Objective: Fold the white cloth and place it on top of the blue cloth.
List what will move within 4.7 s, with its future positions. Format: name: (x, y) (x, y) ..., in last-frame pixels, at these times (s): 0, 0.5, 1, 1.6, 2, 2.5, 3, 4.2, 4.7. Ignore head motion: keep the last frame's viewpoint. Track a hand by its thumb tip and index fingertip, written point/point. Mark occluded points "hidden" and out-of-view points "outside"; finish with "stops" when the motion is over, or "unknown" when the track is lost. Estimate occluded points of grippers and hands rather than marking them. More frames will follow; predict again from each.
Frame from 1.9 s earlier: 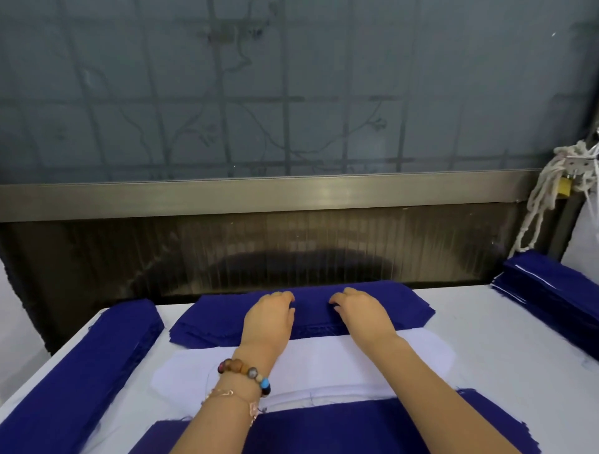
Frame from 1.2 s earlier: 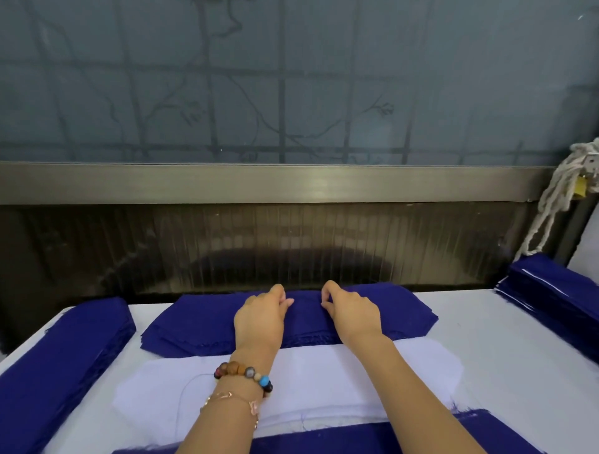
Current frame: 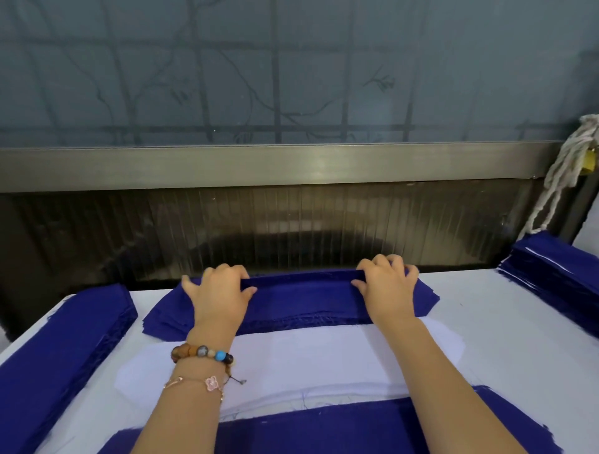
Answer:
blue cloth piece: (295, 298) (293, 296) (293, 296) (303, 296) (313, 390) outside outside outside outside
left hand: (250, 283)/(248, 278) (198, 283)/(184, 282) (183, 287)/(171, 281) (165, 272)/(166, 268) (129, 383)/(118, 372) (117, 448)/(111, 432) outside/(89, 446) outside/(149, 448) (190, 448)/outside
right hand: (355, 274)/(358, 265) (407, 277)/(417, 273) (409, 277)/(419, 278) (450, 271)/(456, 273) (495, 348)/(500, 353) (531, 407)/(526, 413) (523, 406)/(525, 417) (496, 417)/(487, 419) (473, 399)/(481, 421)

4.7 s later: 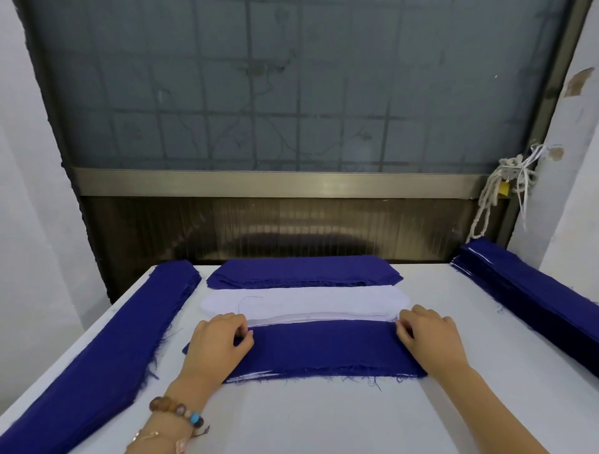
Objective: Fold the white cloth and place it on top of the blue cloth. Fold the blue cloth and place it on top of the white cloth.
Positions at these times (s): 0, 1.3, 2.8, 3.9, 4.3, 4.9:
white cloth piece: (305, 301) (308, 304) (308, 304) (316, 303) (315, 310) (313, 339)
left hand: (250, 328)/(246, 332) (289, 293)/(290, 289) (230, 289)/(222, 295) (222, 284)/(226, 279) (220, 297)/(227, 296) (221, 316)/(222, 321)
right hand: (401, 317)/(406, 330) (344, 292)/(342, 286) (391, 290)/(394, 286) (416, 294)/(415, 299) (422, 296)/(420, 304) (419, 317)/(418, 329)

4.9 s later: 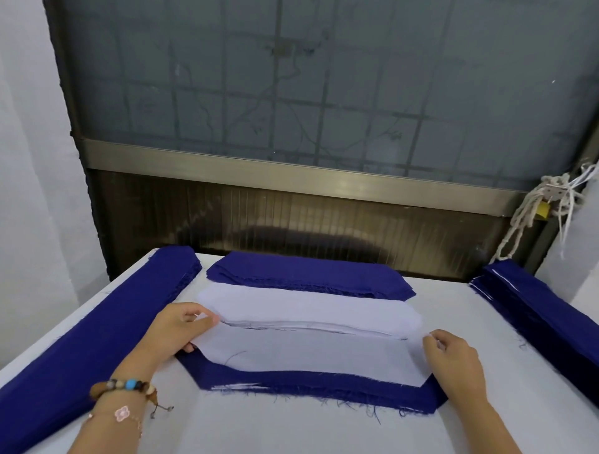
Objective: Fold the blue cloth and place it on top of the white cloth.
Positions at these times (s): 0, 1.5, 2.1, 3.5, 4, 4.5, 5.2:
white cloth piece: (312, 352) (313, 359) (311, 360) (322, 360) (318, 360) (317, 344) (317, 353)
left hand: (215, 313)/(216, 319) (211, 327)/(204, 330) (212, 320)/(213, 310) (221, 338)/(242, 339) (201, 344)/(233, 344) (211, 323)/(221, 327) (217, 310)/(218, 312)
right hand: (432, 343)/(428, 356) (431, 340)/(431, 342) (434, 342)/(435, 335) (370, 361)/(374, 355) (374, 358)/(375, 354) (375, 357)/(375, 355) (388, 355)/(396, 351)

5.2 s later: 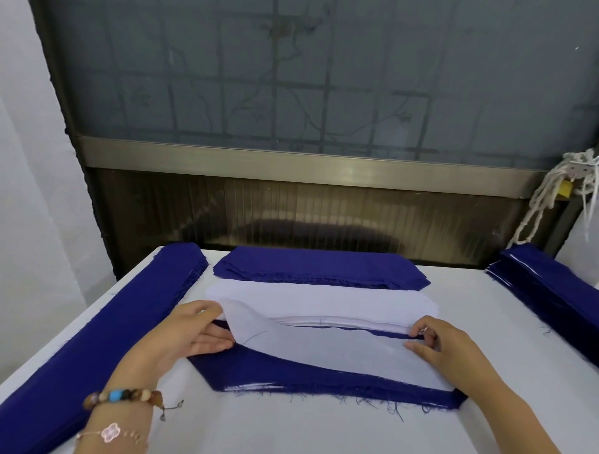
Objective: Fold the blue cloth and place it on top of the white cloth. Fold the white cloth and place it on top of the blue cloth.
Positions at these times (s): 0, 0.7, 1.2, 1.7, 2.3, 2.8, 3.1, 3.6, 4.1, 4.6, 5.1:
left hand: (226, 308)/(227, 309) (251, 346)/(257, 328) (229, 327)/(219, 327) (203, 322)/(196, 297) (315, 289)/(321, 285) (322, 290)/(319, 287) (324, 291)/(320, 294) (322, 293)/(329, 276) (316, 291)/(320, 282) (304, 289)/(304, 286) (236, 289)/(235, 279)
right hand: (406, 347)/(414, 343) (408, 347)/(415, 344) (408, 347)/(415, 345) (409, 343)/(414, 344) (356, 298)/(347, 290) (350, 298)/(351, 285) (352, 295)/(351, 290) (340, 298)/(340, 278) (372, 297)/(372, 288) (417, 302)/(425, 297) (423, 301)/(432, 300)

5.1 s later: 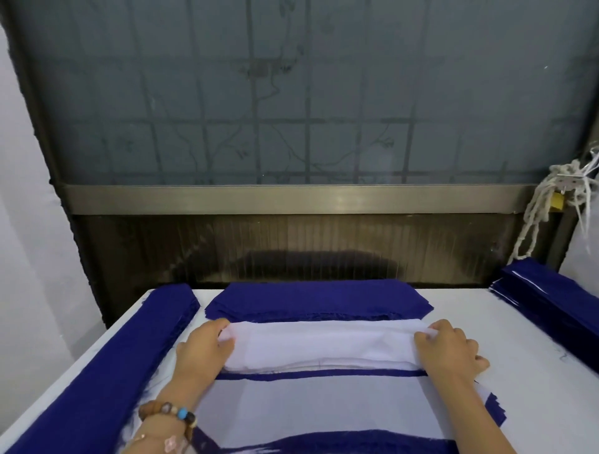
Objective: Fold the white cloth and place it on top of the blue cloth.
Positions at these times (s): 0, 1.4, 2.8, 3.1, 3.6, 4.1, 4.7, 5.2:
white cloth piece: (323, 343) (332, 367) (329, 403) stops
left hand: (227, 333)/(227, 321) (206, 358)/(215, 347) (224, 386)/(222, 373) (220, 388)/(218, 376) (297, 375)/(324, 376) (320, 410)/(336, 394) (300, 312)/(309, 298) (299, 288)/(303, 280)
right hand: (427, 330)/(436, 328) (451, 338)/(451, 348) (446, 372)/(461, 375) (447, 380)/(463, 381) (387, 374)/(381, 373) (362, 402)/(370, 396) (352, 315)/(344, 302) (340, 289)/(338, 282)

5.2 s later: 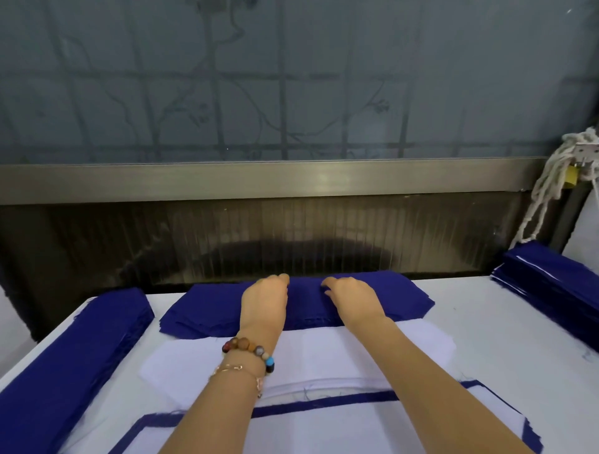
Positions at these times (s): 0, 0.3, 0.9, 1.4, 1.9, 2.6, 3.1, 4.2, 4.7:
left hand: (279, 287)/(283, 277) (291, 283)/(284, 280) (296, 291)/(286, 262) (289, 298)/(293, 293) (232, 295)/(220, 290) (212, 294)/(172, 284) (192, 299)/(183, 277) (203, 301)/(204, 285) (189, 278)/(186, 261)
right hand: (328, 286)/(325, 277) (321, 284)/(325, 281) (323, 280)/(326, 275) (318, 296)/(311, 273) (377, 289)/(379, 281) (400, 288)/(411, 289) (399, 279)/(406, 278) (393, 288)/(385, 275) (427, 286)/(420, 286)

